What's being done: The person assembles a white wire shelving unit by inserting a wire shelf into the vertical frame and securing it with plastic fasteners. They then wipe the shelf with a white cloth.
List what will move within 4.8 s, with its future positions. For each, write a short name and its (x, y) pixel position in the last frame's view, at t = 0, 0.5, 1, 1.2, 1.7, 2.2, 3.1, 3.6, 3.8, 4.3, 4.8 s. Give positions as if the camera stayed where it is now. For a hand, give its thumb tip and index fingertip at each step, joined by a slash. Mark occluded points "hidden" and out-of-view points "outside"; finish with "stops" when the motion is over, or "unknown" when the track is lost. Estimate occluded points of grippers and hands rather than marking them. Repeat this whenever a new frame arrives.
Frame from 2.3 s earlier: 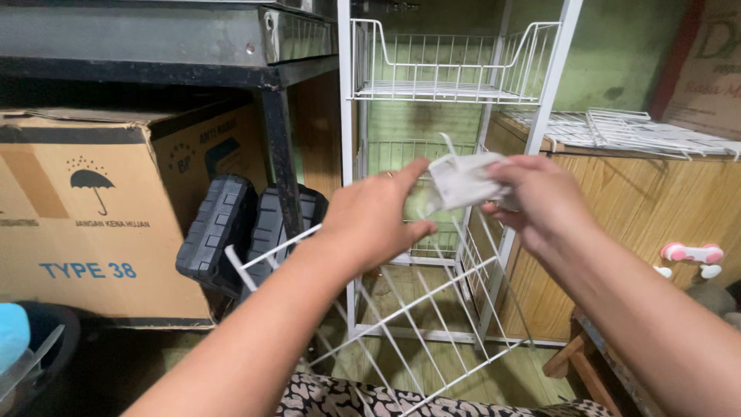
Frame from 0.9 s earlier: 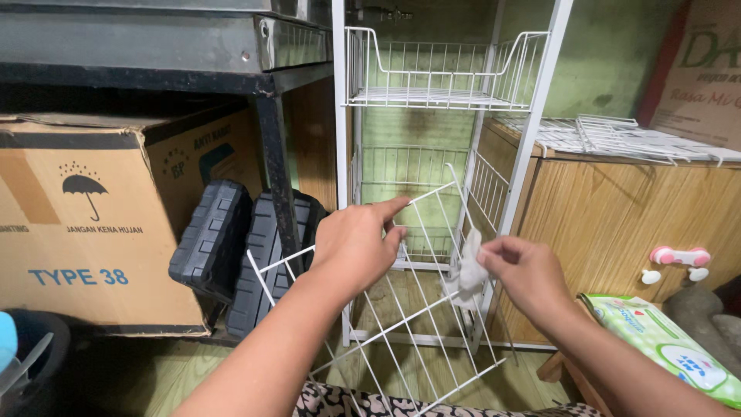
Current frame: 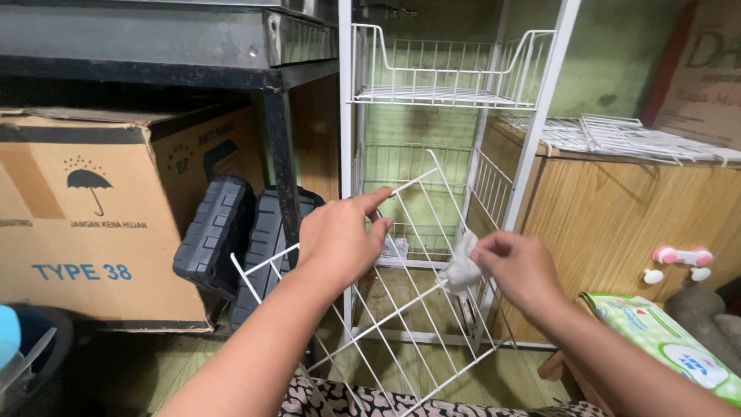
white wire shelf panel: (376, 310) (385, 315) (388, 312) (388, 313) (391, 313) (391, 315) (400, 316) (402, 310) (404, 312) (394, 316) (409, 320)
white cloth wipe: (461, 266) (455, 230) (453, 218) (456, 220) (453, 212) (475, 272) (460, 212) (477, 272) (467, 217) (471, 268) (457, 192)
left hand: (386, 223)/(389, 192) (399, 229)/(404, 197) (400, 226)/(402, 196) (405, 235)/(404, 194) (417, 255)/(400, 190) (422, 249)/(403, 190) (433, 250)/(416, 199) (431, 243)/(414, 199) (428, 244)/(414, 200) (420, 246)/(405, 203) (440, 243)/(429, 206)
right hand: (478, 254)/(476, 256) (474, 211)/(472, 217) (471, 200)/(468, 207) (469, 204)/(468, 209) (470, 201)/(466, 205) (488, 255)/(486, 260) (478, 189)/(478, 181) (494, 260)/(497, 256) (488, 206)/(491, 202) (488, 257)/(491, 258) (466, 191)/(474, 191)

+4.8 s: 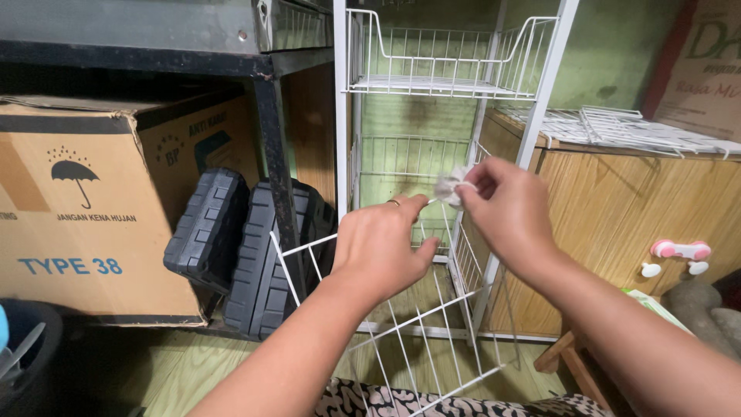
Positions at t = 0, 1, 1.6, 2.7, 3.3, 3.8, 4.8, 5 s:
white wire shelf panel: (403, 320) (385, 315) (377, 320) (390, 320) (391, 319) (383, 318) (385, 319) (389, 321)
white cloth wipe: (453, 188) (462, 223) (448, 249) (464, 296) (419, 222) (430, 285) (424, 268) (432, 284)
left hand: (435, 240)/(424, 201) (379, 210)/(390, 204) (378, 211)/(384, 206) (391, 217)/(398, 209) (393, 217)/(400, 212) (382, 214)/(387, 209) (386, 214)/(393, 209) (386, 219)/(395, 208)
right hand: (463, 186)/(471, 186) (459, 202)/(468, 197) (457, 252)/(465, 254) (470, 272)/(473, 272) (422, 205)/(430, 202) (441, 277)/(445, 274) (435, 262)/(442, 261) (443, 281)/(450, 277)

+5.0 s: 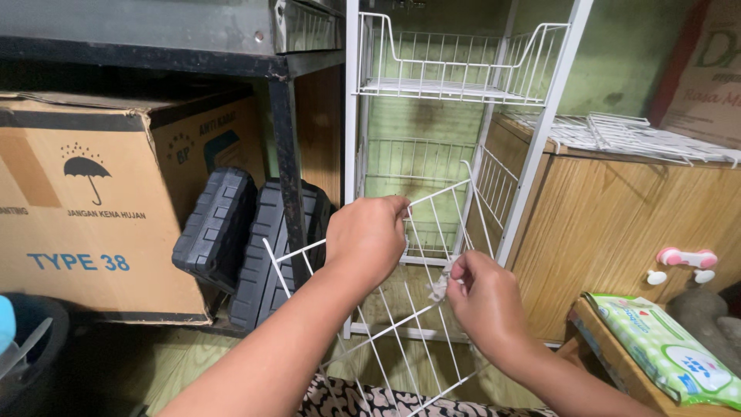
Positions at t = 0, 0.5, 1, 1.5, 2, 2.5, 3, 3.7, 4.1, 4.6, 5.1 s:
white cloth wipe: (441, 284) (429, 225) (437, 249) (449, 280) (449, 246) (440, 275) (442, 301) (438, 286) (445, 316) (436, 260) (434, 312)
left hand: (398, 218)/(407, 208) (408, 216)/(416, 210) (399, 219)/(408, 212) (372, 238)/(375, 239) (397, 230)/(395, 234) (386, 218)/(386, 224) (389, 226)/(385, 234) (395, 231)/(389, 238) (393, 225)/(389, 235) (395, 227)/(389, 236) (385, 225)/(383, 231)
right hand: (452, 281)/(460, 277) (443, 211)/(448, 206) (444, 248)/(447, 243) (460, 278)/(462, 277) (447, 212)/(452, 217) (439, 233)/(437, 232) (440, 266)/(445, 262) (440, 254)/(445, 253) (445, 288)/(450, 285) (435, 221)/(441, 221) (437, 291)/(440, 290)

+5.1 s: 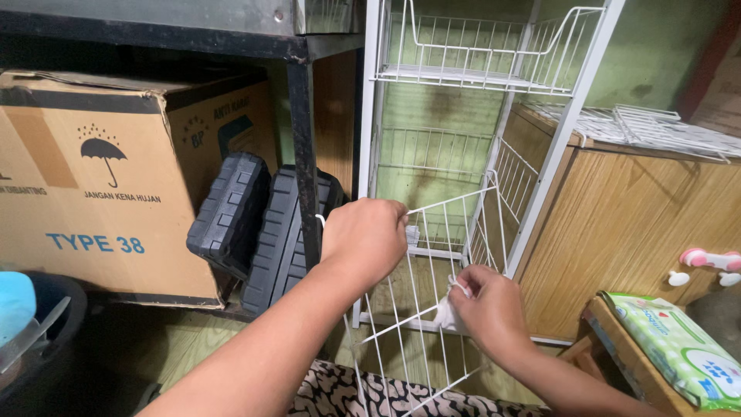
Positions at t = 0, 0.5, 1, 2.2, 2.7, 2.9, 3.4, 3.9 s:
white wire shelf panel: (419, 313) (415, 310) (414, 309) (414, 306) (411, 311) (414, 312) (428, 319) (434, 319)
white cloth wipe: (449, 308) (446, 254) (450, 250) (455, 281) (422, 288) (422, 281) (439, 296) (447, 279)
left hand: (403, 218)/(401, 224) (396, 217)/(396, 219) (398, 213)/(398, 215) (402, 251)/(394, 225) (400, 245)/(395, 220) (402, 244)/(398, 217) (418, 252)/(416, 230) (418, 249)/(419, 225)
right hand: (453, 288)/(456, 287) (445, 209)/(446, 210) (448, 206)/(451, 210) (470, 241)/(471, 246) (423, 263)/(428, 256) (428, 251)/(430, 251) (443, 261)/(451, 261) (452, 237)/(453, 241)

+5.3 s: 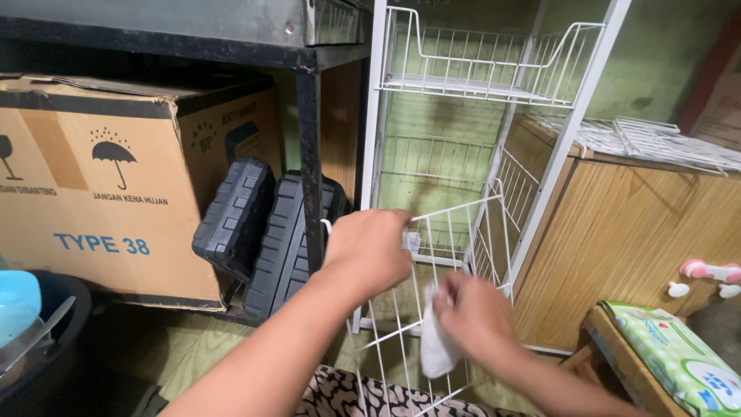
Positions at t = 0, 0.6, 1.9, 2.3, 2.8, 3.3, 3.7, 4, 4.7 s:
white wire shelf panel: (419, 321) (424, 323) (387, 296) (351, 318) (348, 321) (358, 317) (369, 321) (366, 322) (353, 317)
white cloth wipe: (435, 336) (428, 271) (487, 201) (432, 205) (424, 204) (447, 251) (431, 164) (421, 164) (448, 241)
left hand: (393, 254)/(405, 228) (402, 252)/(407, 227) (379, 227)/(361, 197) (390, 174)/(400, 143) (379, 186)/(399, 158) (381, 189)/(395, 162) (389, 190)/(405, 170) (389, 192)/(405, 171) (377, 189)/(389, 178)
right hand: (440, 299)/(442, 298) (434, 229)/(443, 229) (487, 170)/(477, 173) (433, 180)/(422, 179) (425, 174)/(418, 173) (454, 227)/(449, 225) (434, 140)/(431, 136) (411, 134)/(421, 150) (463, 233)/(454, 226)

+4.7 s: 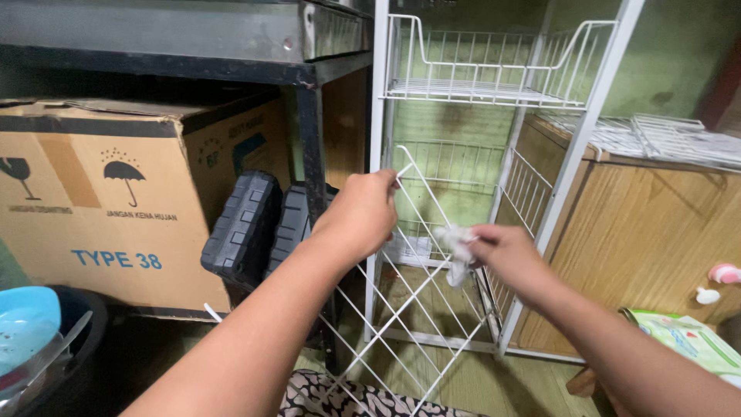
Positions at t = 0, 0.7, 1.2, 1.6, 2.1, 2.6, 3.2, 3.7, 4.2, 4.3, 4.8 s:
white cloth wipe: (456, 250) (470, 282) (452, 259) (464, 281) (449, 275) (457, 272) (454, 243) (462, 274) (477, 297) (473, 287) (476, 295)
left hand: (382, 200)/(395, 189) (360, 204)/(392, 156) (364, 202)/(394, 154) (358, 195)/(389, 157) (387, 245)/(405, 212) (413, 250)/(431, 223) (412, 247)/(428, 222) (415, 242)/(432, 224) (418, 243)/(436, 226) (423, 239)/(440, 224) (414, 242)/(433, 224)
right hand: (472, 242)/(463, 234) (480, 286)/(475, 275) (461, 259)/(454, 250) (482, 283)/(471, 271) (465, 274)/(457, 268) (471, 274)/(467, 268) (466, 267)/(467, 264) (474, 277)/(472, 265) (485, 293)/(485, 290) (484, 283)/(483, 280) (484, 292)/(483, 290)

